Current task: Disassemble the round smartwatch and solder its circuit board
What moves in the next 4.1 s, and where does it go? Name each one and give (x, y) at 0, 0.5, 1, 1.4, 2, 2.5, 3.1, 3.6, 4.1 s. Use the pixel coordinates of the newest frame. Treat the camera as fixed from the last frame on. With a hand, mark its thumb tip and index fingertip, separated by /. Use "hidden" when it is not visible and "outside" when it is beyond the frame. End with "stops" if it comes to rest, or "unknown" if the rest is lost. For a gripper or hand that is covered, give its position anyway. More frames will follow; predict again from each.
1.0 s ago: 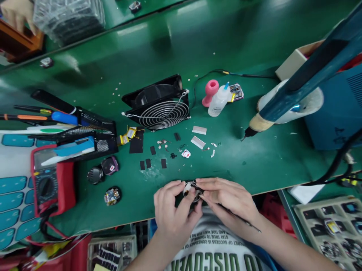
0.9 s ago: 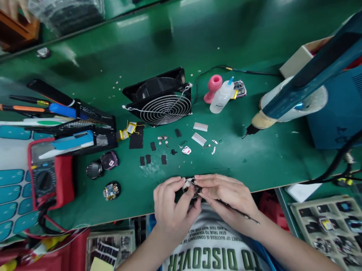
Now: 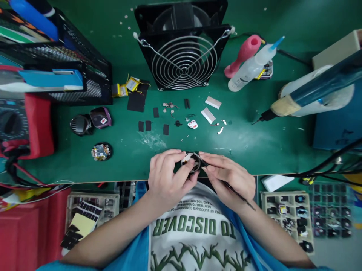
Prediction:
thin black hand tool: (233, 190) (229, 190) (230, 191) (233, 187) (240, 200) (237, 196) (227, 195) (229, 204) (227, 198)
left hand: (193, 167)/(193, 163) (193, 168)/(193, 163) (193, 168)/(193, 163) (193, 168)/(193, 163) (187, 185)/(194, 185) (194, 172)/(197, 165) (193, 172)/(194, 168) stops
right hand: (207, 170)/(205, 179) (202, 170)/(202, 178) (204, 169)/(203, 177) (204, 171)/(205, 182) (209, 200)/(217, 202) (214, 180)/(212, 185) (205, 177)/(201, 183) (207, 177)/(200, 174) (204, 172)/(199, 177)

